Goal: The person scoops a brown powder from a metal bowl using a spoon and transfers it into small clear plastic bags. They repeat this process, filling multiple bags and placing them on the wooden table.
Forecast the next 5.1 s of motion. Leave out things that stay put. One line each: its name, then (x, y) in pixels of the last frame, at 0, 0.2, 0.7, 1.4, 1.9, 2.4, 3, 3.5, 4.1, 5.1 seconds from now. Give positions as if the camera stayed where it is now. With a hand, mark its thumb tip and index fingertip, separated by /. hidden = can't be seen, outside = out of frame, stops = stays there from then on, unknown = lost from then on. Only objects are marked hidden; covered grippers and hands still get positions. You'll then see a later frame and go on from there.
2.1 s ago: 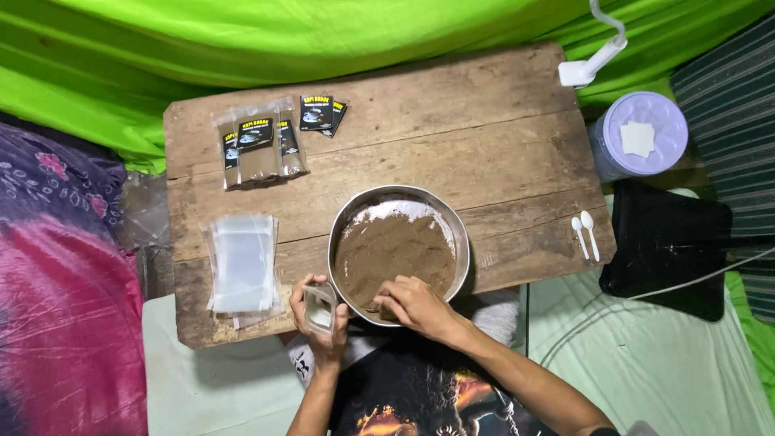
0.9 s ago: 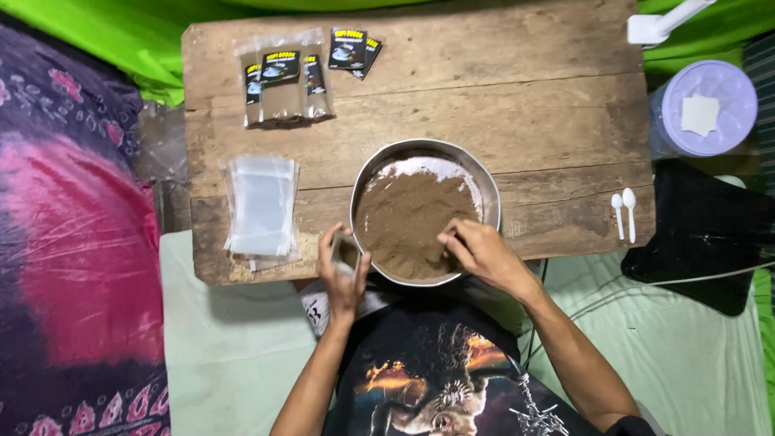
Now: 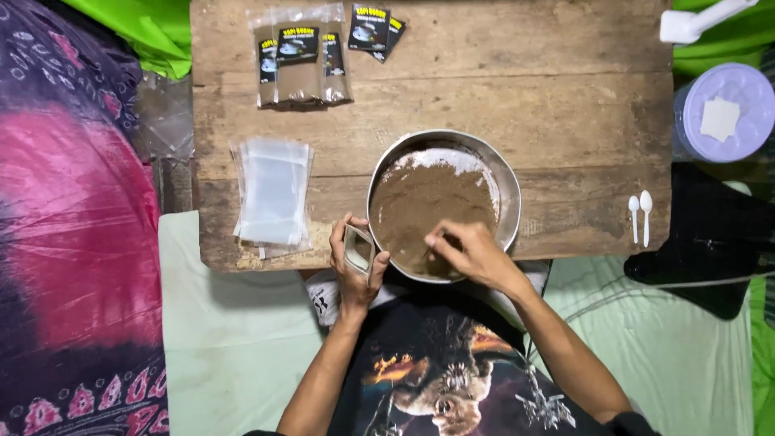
small clear plastic bag with black and yellow label: (358, 248) (357, 236) (366, 217) (418, 224) (379, 251) (414, 239) (368, 250) (382, 241) (390, 235) (366, 236)
metal spoon: (436, 248) (432, 232) (424, 188) (458, 234) (483, 230) (513, 225) (479, 233) (482, 227) (490, 226) (448, 248)
left hand: (390, 253)/(350, 218) (385, 246)/(349, 206) (393, 222)/(354, 189) (443, 243)/(406, 197) (407, 255)/(367, 225) (437, 254)/(401, 212) (399, 255)/(356, 217) (410, 247)/(366, 213) (412, 246)/(378, 209) (393, 241)/(355, 211)
right hand: (433, 247)/(431, 249) (443, 225)/(436, 224) (437, 190)/(428, 187) (476, 231)/(460, 231) (492, 229)/(484, 233) (546, 221)/(522, 228) (495, 233)/(484, 237) (504, 225)/(489, 231) (510, 226)/(494, 228) (462, 243)/(456, 246)

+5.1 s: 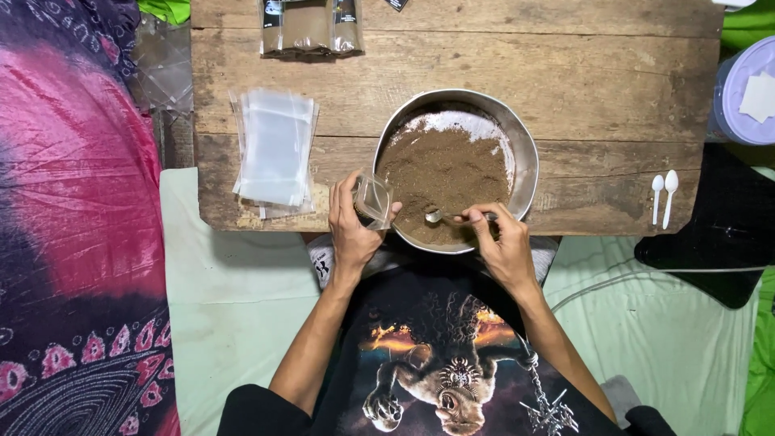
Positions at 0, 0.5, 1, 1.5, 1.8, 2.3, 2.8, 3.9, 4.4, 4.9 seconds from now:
small clear plastic bag with black and yellow label: (372, 201) (419, 209) (368, 218) (411, 205) (447, 201) (358, 221) (404, 205) (378, 210) (421, 202) (368, 219)
metal spoon: (457, 218) (513, 202) (499, 195) (515, 193) (504, 212) (486, 202) (514, 199) (475, 199) (515, 201) (475, 195)
left hand: (400, 207)/(361, 173) (440, 230)/(413, 177) (394, 222)/(358, 180) (437, 220)/(404, 170) (456, 219)/(438, 165) (386, 216)/(348, 186) (425, 214)/(392, 173) (398, 208)/(367, 177) (434, 221)/(405, 176) (396, 220)/(357, 184)
right hand: (473, 214)/(465, 216) (549, 199)/(525, 204) (516, 201)/(508, 200) (539, 191)/(520, 194) (513, 209)/(504, 219) (497, 205)/(492, 206) (543, 193)/(521, 201) (489, 198)/(481, 201) (553, 198)/(528, 206) (496, 196)/(484, 199)

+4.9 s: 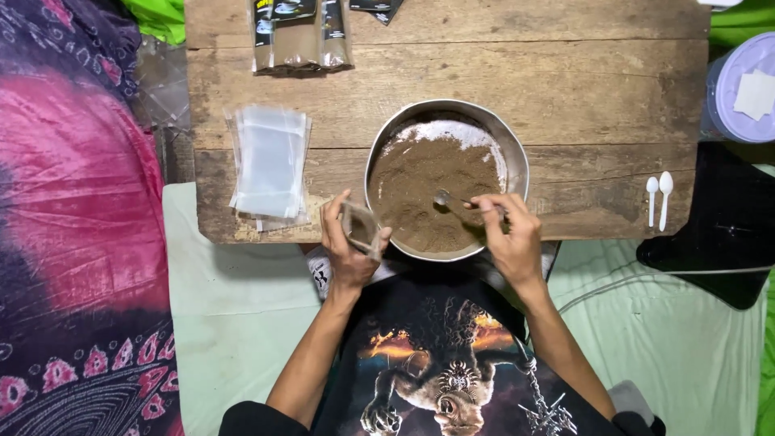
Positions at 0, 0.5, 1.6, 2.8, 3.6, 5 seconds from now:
small clear plastic bag with black and yellow label: (361, 229) (365, 229) (361, 231) (358, 223) (420, 215) (413, 208)
metal spoon: (466, 202) (459, 202) (479, 216) (477, 212) (522, 209) (505, 205)
left hand: (389, 229)/(349, 195) (392, 226)/(352, 194) (386, 227)/(349, 198) (382, 225)/(347, 192) (435, 229)/(405, 181) (428, 220)/(396, 179)
right hand: (486, 203)/(475, 206) (479, 201)/(469, 207) (494, 212)/(486, 217) (496, 209)/(487, 216) (561, 208)/(534, 216) (532, 204)/(515, 209)

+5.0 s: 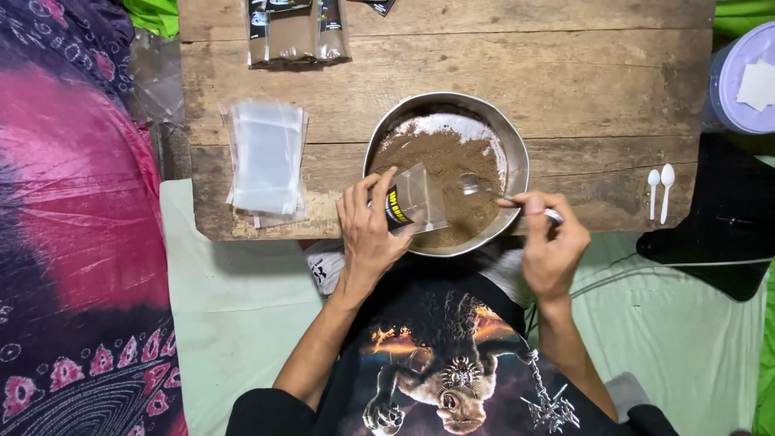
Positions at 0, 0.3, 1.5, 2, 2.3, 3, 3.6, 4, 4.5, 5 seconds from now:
small clear plastic bag with black and yellow label: (411, 201) (385, 203) (350, 209) (405, 208) (379, 209) (331, 213) (338, 210) (387, 205) (407, 205) (344, 227)
metal spoon: (504, 197) (496, 203) (415, 211) (487, 203) (491, 199) (390, 191) (397, 189) (477, 184) (482, 202) (459, 196)
left hand: (426, 213)/(393, 172) (403, 210)/(375, 173) (369, 209)/(336, 180) (425, 228)/(391, 178) (403, 219)/(368, 177) (354, 211)/(320, 182) (361, 211)/(323, 182) (405, 222)/(368, 175) (422, 220)/(393, 174) (371, 222)/(336, 189)
right hand: (532, 197)/(514, 202) (523, 206)/(504, 213) (430, 210)/(422, 212) (513, 200)/(497, 208) (515, 197)/(494, 202) (397, 188)/(394, 191) (407, 187)/(400, 190) (500, 177)/(484, 185) (513, 203)/(493, 208) (476, 196)/(467, 201)

